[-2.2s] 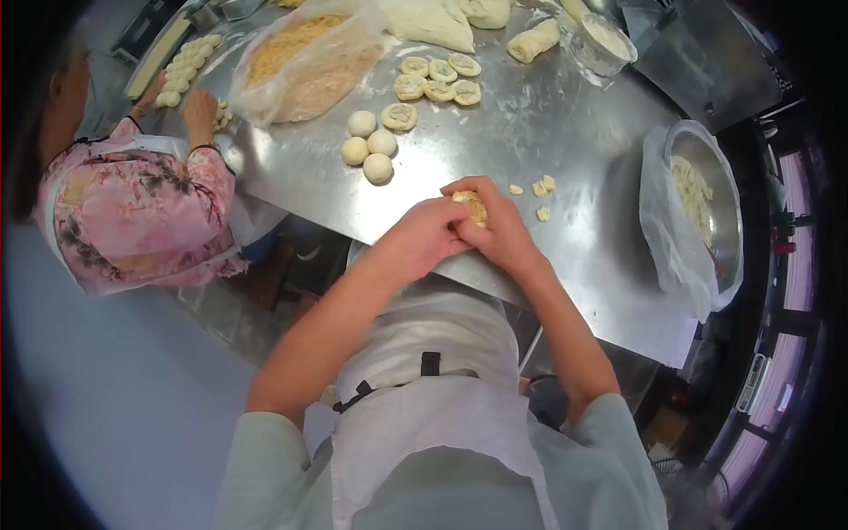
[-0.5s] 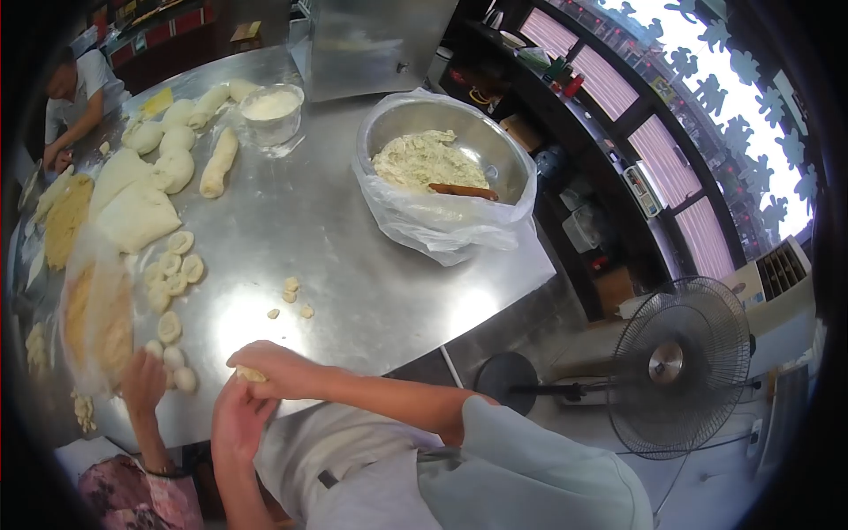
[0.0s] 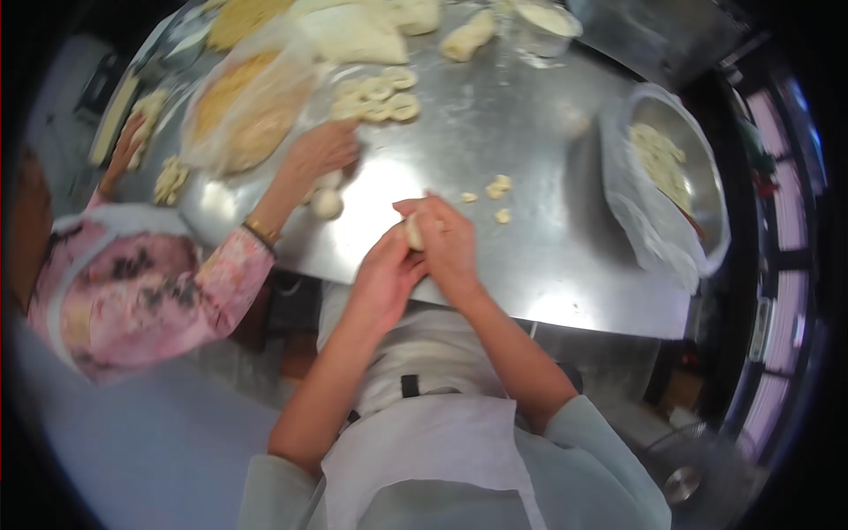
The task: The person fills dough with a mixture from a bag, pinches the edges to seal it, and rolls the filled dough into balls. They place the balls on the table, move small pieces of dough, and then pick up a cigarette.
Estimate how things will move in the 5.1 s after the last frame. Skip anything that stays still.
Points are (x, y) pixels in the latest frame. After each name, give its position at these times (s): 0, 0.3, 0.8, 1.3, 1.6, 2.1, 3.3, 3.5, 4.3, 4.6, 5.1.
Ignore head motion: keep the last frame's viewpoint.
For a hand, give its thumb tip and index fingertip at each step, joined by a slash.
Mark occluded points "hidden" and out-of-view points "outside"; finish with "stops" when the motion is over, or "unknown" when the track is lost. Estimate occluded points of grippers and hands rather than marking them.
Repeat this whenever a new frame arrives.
filled dough bun: (416, 232) (412, 229) (403, 236) (418, 240) (427, 244) (422, 251) (433, 258) (423, 263) (413, 258) (410, 250) (404, 237)
small dough scrap: hidden hidden hidden hidden hidden hidden (455, 236) (443, 241) (468, 201) (475, 189) (475, 189)
left hand: (397, 227)/(423, 220) (380, 225)/(413, 216) (368, 232)/(411, 231) (377, 236)/(416, 228) (392, 234)/(429, 239) (385, 236)/(428, 246) (403, 232)/(438, 233) (402, 235)/(430, 245) (392, 233)/(425, 231) (433, 244)/(419, 210) (341, 244)/(351, 234)
right hand: (420, 208)/(405, 207) (407, 218)/(396, 206) (397, 220)/(381, 192) (401, 215)/(385, 207) (396, 231)/(387, 227) (389, 235)/(376, 238) (418, 232)/(401, 223) (427, 243)/(420, 230) (467, 183)/(475, 181) (479, 199)/(477, 198) (402, 258)/(422, 213)

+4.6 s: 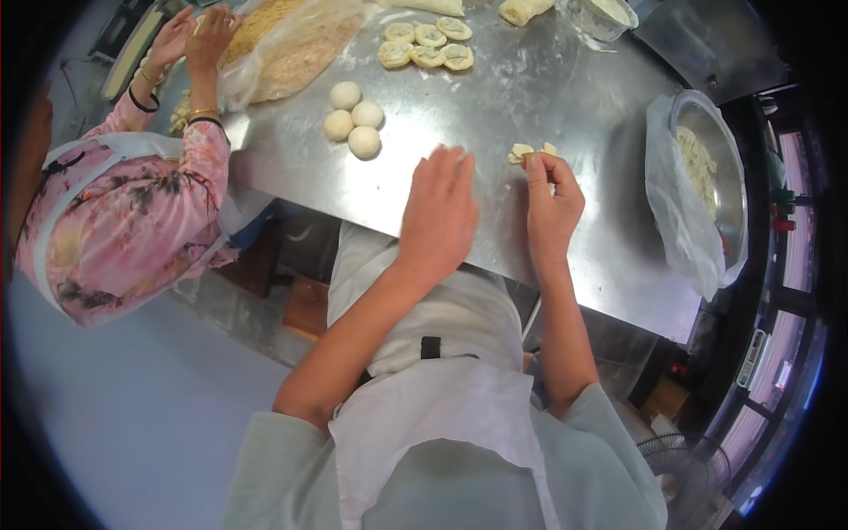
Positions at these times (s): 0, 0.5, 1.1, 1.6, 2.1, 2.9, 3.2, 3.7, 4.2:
filled dough bun: (450, 202) (446, 187) (397, 127) stops
filled dough bun: (457, 57) (457, 57) (457, 57) (457, 57) (465, 81) (318, 152) (303, 125) (278, 103) (258, 42)
left hand: (477, 198)/(467, 161) (377, 185)/(388, 176) (378, 189)/(385, 176) (380, 188)/(386, 174) (383, 174)/(377, 148) (313, 142)/(327, 129) (297, 119)/(311, 107) (268, 96)/(286, 87) (247, 34)/(259, 31)
right hand: (532, 160)/(528, 160) (441, 209)/(469, 165) (390, 143)/(395, 109) (469, 55)/(481, 56) (464, 81)/(479, 72) (269, 28)/(270, 10) (275, 31)/(273, 21) (281, 34)/(281, 25) (300, 9)/(302, 3)

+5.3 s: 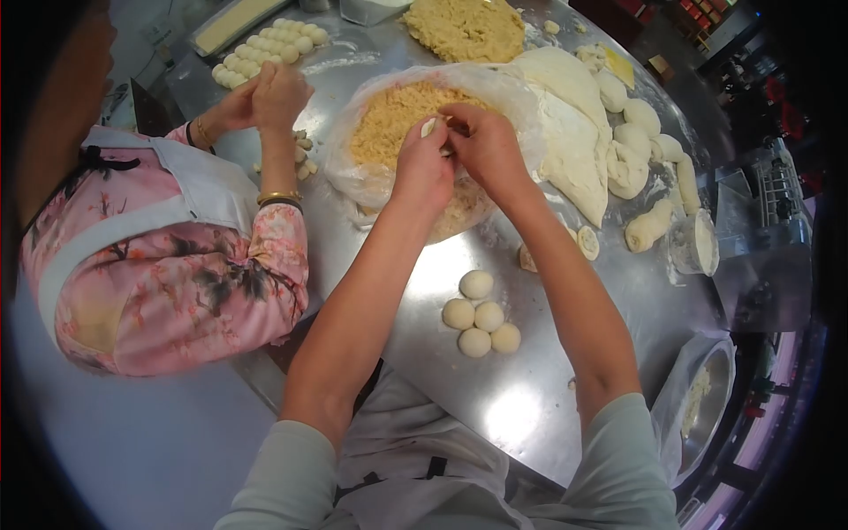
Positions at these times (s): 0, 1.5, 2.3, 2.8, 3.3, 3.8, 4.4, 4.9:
filled dough bun: (435, 132) (534, 373) (555, 428) (536, 404) (530, 434) (530, 417) (531, 422) (526, 433)
left hand: (439, 122)/(441, 111) (537, 378)/(542, 349) (553, 421)/(560, 419) (549, 405)/(551, 403) (534, 423)/(543, 421) (540, 423)/(543, 411) (521, 421)/(538, 414) (522, 428)/(539, 425)
right hand: (450, 133)/(444, 116) (570, 401)/(577, 371) (545, 439)/(558, 406) (520, 424)/(542, 393) (521, 447)/(547, 396) (516, 429)/(537, 397) (537, 417)/(530, 401) (528, 425)/(524, 396)

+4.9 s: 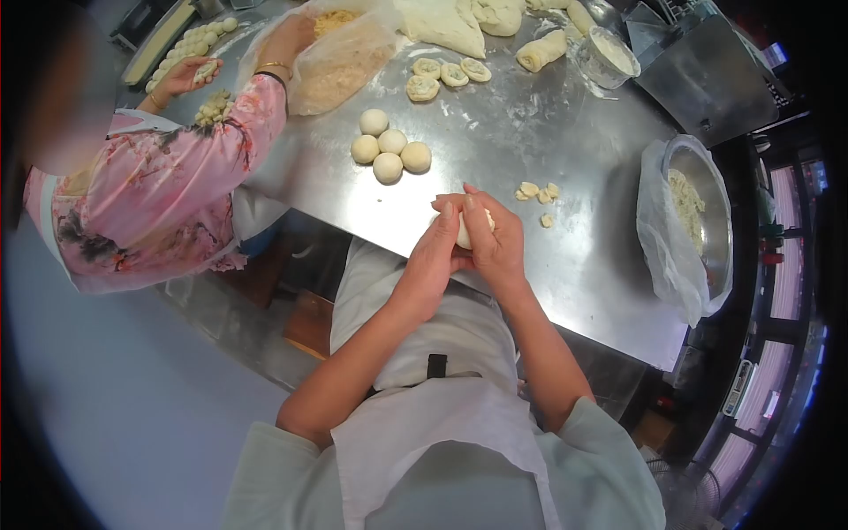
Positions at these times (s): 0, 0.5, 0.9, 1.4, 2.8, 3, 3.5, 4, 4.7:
filled dough bun: (472, 229) (474, 235) (475, 241) (484, 242) (485, 256) (492, 247) (486, 230) (470, 225) (466, 193)
small dough scrap: hidden hidden (491, 223) (498, 229) hidden hidden (537, 214) stops
left hand: (448, 204)/(480, 214) (453, 208)/(485, 221) (453, 216)/(483, 231) (463, 218)/(493, 240) (493, 226)/(503, 249) (488, 216)/(511, 242) (477, 208)/(489, 194) (457, 206)/(488, 216) (425, 205)/(442, 183)
right hand: (460, 207)/(449, 188) (464, 209)/(445, 207) (468, 212)/(442, 219) (480, 217)/(451, 217) (496, 223)/(508, 235) (530, 196)/(536, 206) (495, 221)/(499, 197) (473, 202)/(455, 193) (489, 217)/(505, 189)

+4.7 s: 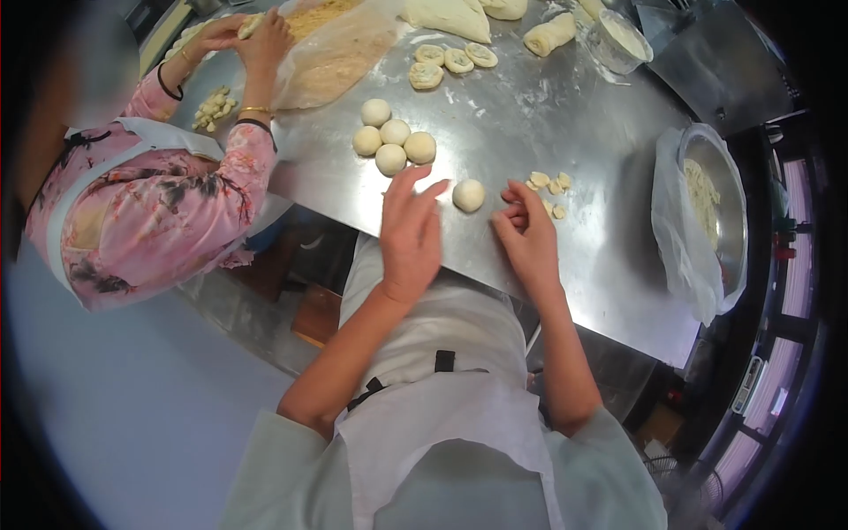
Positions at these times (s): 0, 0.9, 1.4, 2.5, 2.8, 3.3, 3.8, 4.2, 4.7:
filled dough bun: (469, 196) (413, 112) stops
filled dough bun: (425, 76) (425, 76) (420, 75) (335, 126) (329, 108) (312, 85) (306, 43) (322, 38) (327, 43)
left hand: (427, 208)/(444, 186) (418, 206)/(426, 199) (413, 206)/(422, 197) (326, 115)/(347, 106) (317, 98)/(333, 87) (300, 73)/(312, 66) (279, 37)/(295, 33) (293, 29)/(313, 27) (304, 32)/(315, 25)
right hand: (495, 216)/(512, 184) (417, 122)/(418, 94) (417, 74)/(441, 78) (312, 43)/(310, 30) (331, 29)/(333, 24) (335, 38)/(341, 28) (346, 15)/(347, 11) outside (323, 28)/(314, 16)

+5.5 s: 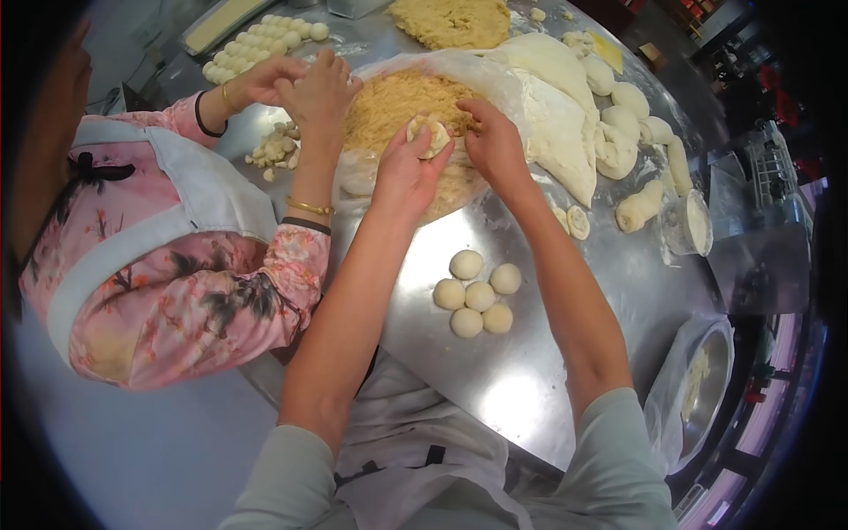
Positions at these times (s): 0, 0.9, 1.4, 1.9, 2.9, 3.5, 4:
filled dough bun: (428, 136) (423, 134) (427, 139) (448, 173) (535, 368) (545, 378) (543, 381)
left hand: (424, 125)/(422, 112) (412, 117)/(419, 112) (411, 124)/(426, 113) (445, 166)/(454, 146) (535, 366)/(540, 346) (552, 380)/(555, 375) (540, 367)/(551, 363)
right hand: (472, 124)/(467, 103) (465, 118)/(468, 114) (437, 139)/(439, 131) (464, 192)/(464, 171) (560, 392)/(571, 369) (535, 387)/(545, 365) (530, 396)/(566, 355)

